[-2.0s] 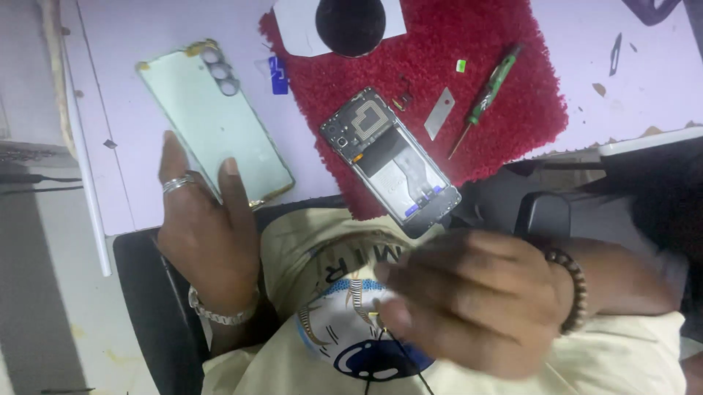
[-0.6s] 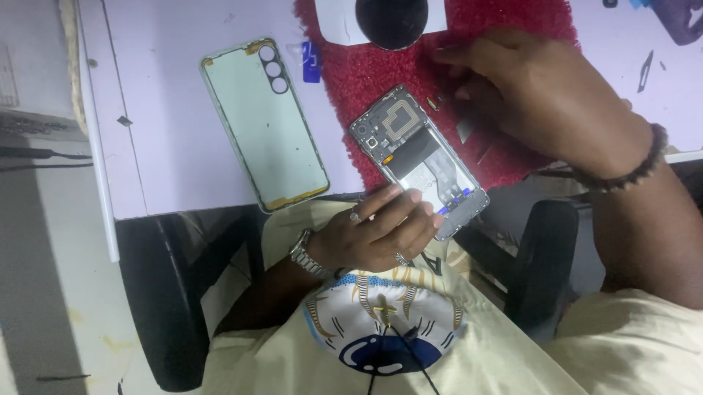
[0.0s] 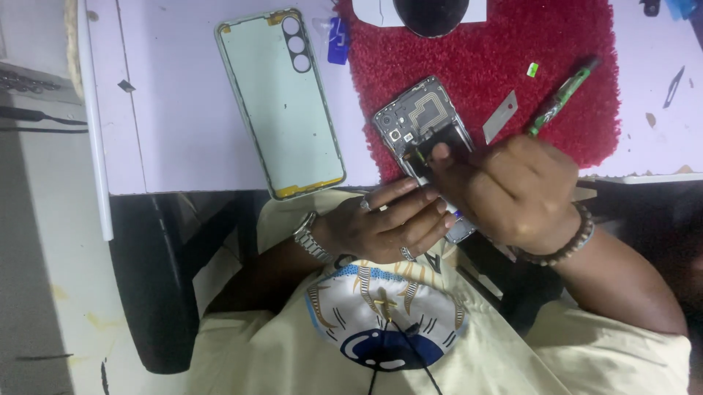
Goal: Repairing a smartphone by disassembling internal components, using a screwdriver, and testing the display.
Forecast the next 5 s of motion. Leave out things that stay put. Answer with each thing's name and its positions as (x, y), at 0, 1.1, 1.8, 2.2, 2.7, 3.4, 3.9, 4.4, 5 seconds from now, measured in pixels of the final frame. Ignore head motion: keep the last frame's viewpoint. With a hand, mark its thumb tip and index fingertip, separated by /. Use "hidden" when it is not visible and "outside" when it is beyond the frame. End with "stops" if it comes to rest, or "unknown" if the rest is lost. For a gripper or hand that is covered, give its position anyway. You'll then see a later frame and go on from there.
smartphone without back cover: (435, 157) (429, 158) (430, 158) (430, 157) (427, 158) (424, 159) (424, 160) (421, 166) (416, 173)
mint green phone back cover: (280, 104) (280, 104) (280, 104) (280, 104) (280, 104) (280, 104) (280, 104) (277, 95) (299, 137)
small gold flex cable: (415, 156) (405, 167) hidden hidden hidden hidden (449, 79) stops
left hand: (444, 225)/(450, 218) (415, 221)/(406, 190) (420, 218)/(407, 170) (417, 216)/(405, 169) (418, 217)/(406, 169) (416, 220)/(405, 173) (405, 232)/(394, 203) (344, 198)/(317, 171) (350, 200)/(350, 206)
right hand: (441, 147)/(461, 177) (418, 171)/(429, 171) (425, 173)/(419, 167) (426, 176)/(419, 166) (426, 163)/(421, 144) (423, 165)/(415, 144) (419, 163)/(413, 143) (410, 181)/(405, 170) (405, 178)/(403, 177)

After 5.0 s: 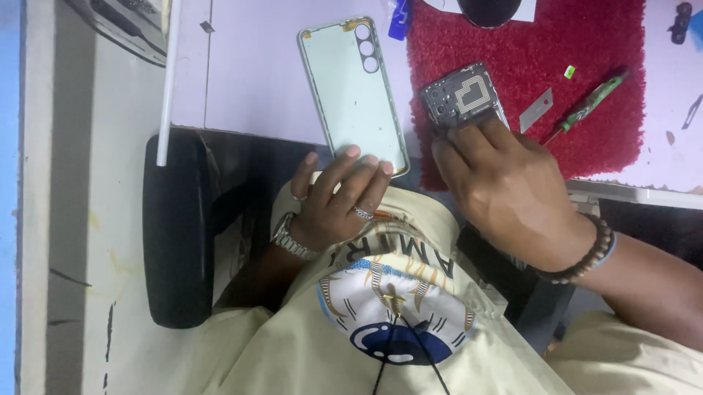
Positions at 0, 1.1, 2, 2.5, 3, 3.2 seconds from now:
smartphone without back cover: (470, 126) (486, 133) (489, 190) (483, 194) (488, 218) (487, 221)
yellow T-7000 glue tube: hidden hidden hidden hidden outside (701, 126)
left hand: (388, 168)/(389, 170) (438, 248)/(434, 241) (517, 223)/(498, 123) (517, 231)/(488, 126) (514, 249)/(501, 159) (514, 252)/(501, 162)
right hand: (447, 145)/(445, 146) (479, 185)/(509, 115) unknown

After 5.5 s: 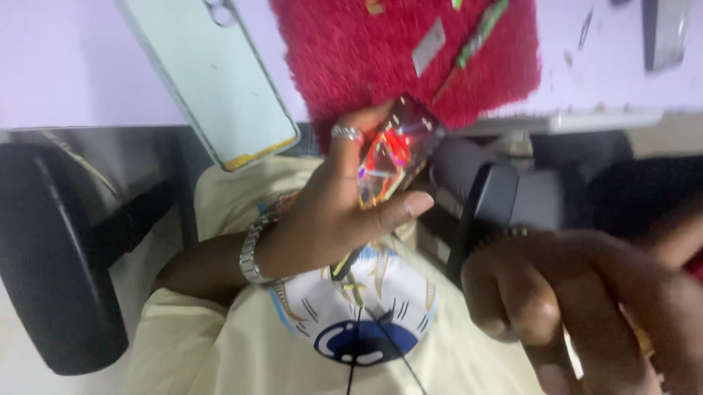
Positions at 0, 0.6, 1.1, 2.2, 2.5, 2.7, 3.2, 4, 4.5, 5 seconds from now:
smartphone without back cover: (389, 176) (377, 186) (384, 179) (394, 173) (396, 169) (394, 169) (393, 167) (398, 181) (402, 173) (401, 171)
yellow T-7000 glue tube: hidden hidden hidden (595, 157) (587, 145) (581, 143) (582, 149) (581, 132) (590, 198) (587, 199)
left hand: (419, 203)/(396, 108) (360, 154)/(392, 121) (372, 153)/(395, 125) (428, 212)/(384, 100) (430, 212)/(384, 98) (428, 209)/(381, 97) (429, 205)/(379, 96) (422, 211)/(410, 115) (433, 210)/(388, 101) (439, 206)/(383, 99)
right hand: (661, 329)/(677, 389) (594, 348)/(609, 361) (678, 347)/(679, 377) (576, 168)/(550, 131) (544, 151)/(508, 135) (534, 151)/(502, 133) (529, 154)/(503, 139) (532, 149)/(503, 133) (549, 209)/(531, 174) (554, 212)/(533, 183)

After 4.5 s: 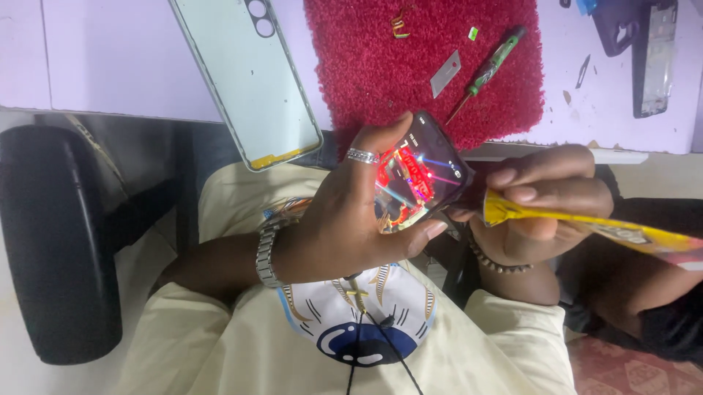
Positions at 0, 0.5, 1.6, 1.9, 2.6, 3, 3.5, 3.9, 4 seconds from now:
yellow T-7000 glue tube: (582, 223) (581, 224) (582, 243) (591, 236) (575, 226) (576, 227) (574, 235) (572, 207) (577, 203)
right hand: (546, 230)/(530, 198) (550, 233)/(530, 206) (555, 252)/(540, 221) (570, 251)/(552, 219) (541, 226)/(520, 199) (536, 222)/(516, 194) (527, 228)/(521, 202) (530, 203)/(528, 176) (538, 190)/(528, 164)

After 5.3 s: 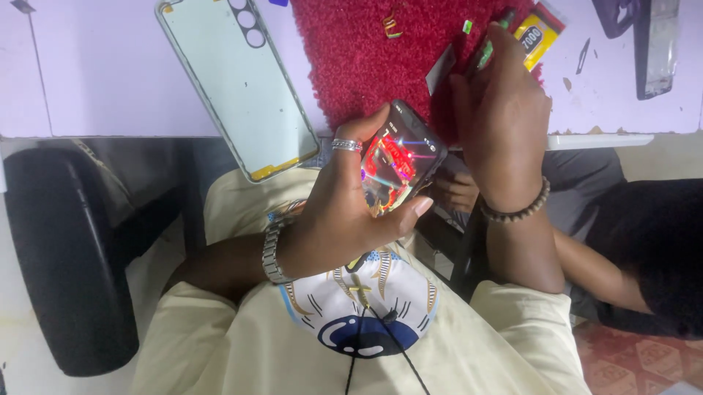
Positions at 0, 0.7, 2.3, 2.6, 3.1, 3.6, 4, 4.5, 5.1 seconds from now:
smartphone without back cover: (393, 178) (381, 188) (370, 194) (382, 193) (387, 182) (380, 179) (382, 175) (380, 173) (375, 170)
green screwdriver: (489, 46) (491, 49) (511, 242) (513, 262) (521, 242) (504, 237) (495, 242) (489, 256) (478, 263)
left hand: (421, 205)/(383, 115) (370, 172)/(382, 127) (376, 219)/(409, 148) (388, 221)/(412, 142) (411, 218)/(375, 106) (411, 209)/(360, 116) (407, 205)/(358, 110) (405, 205)/(359, 109) (399, 202)/(355, 103)
right hand: (461, 81)/(488, 35) (451, 82)/(467, 88) (513, 210)/(444, 151) (470, 251)/(478, 230) (487, 238)/(502, 211) (480, 232)/(493, 210) (470, 232)/(488, 210) (471, 240)/(487, 223) (455, 242)/(476, 225)

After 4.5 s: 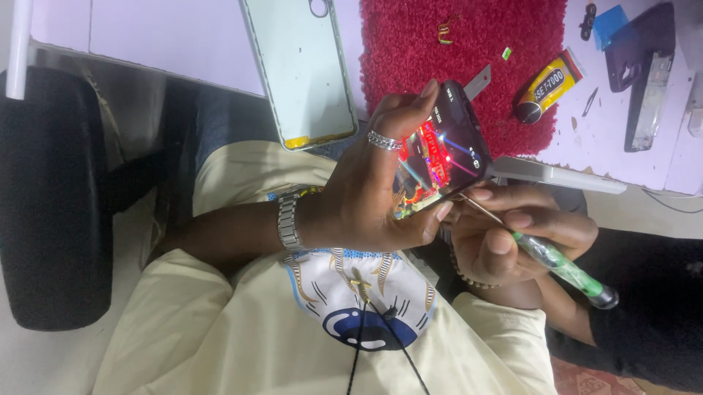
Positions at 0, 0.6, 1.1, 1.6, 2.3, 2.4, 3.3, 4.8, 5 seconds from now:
green screwdriver: (543, 252) (534, 256) (533, 253) (534, 255) (534, 253) (535, 251) (532, 183) (519, 183) (524, 177)
left hand: (443, 201)/(426, 100) (441, 196)/(424, 93) (441, 195)/(424, 91) (442, 194)/(423, 88) (444, 191)/(425, 85) (444, 192)/(429, 84) (445, 190)/(424, 94) (438, 189)/(424, 101) (441, 191)/(430, 97)
right hand: (514, 240)/(528, 227) (500, 238)/(518, 227) (498, 238)/(516, 227) (502, 237)/(519, 226) (506, 238)/(526, 228) (508, 236)/(526, 224) (462, 186)/(471, 178) (458, 192)/(471, 184) (459, 183)/(469, 176)

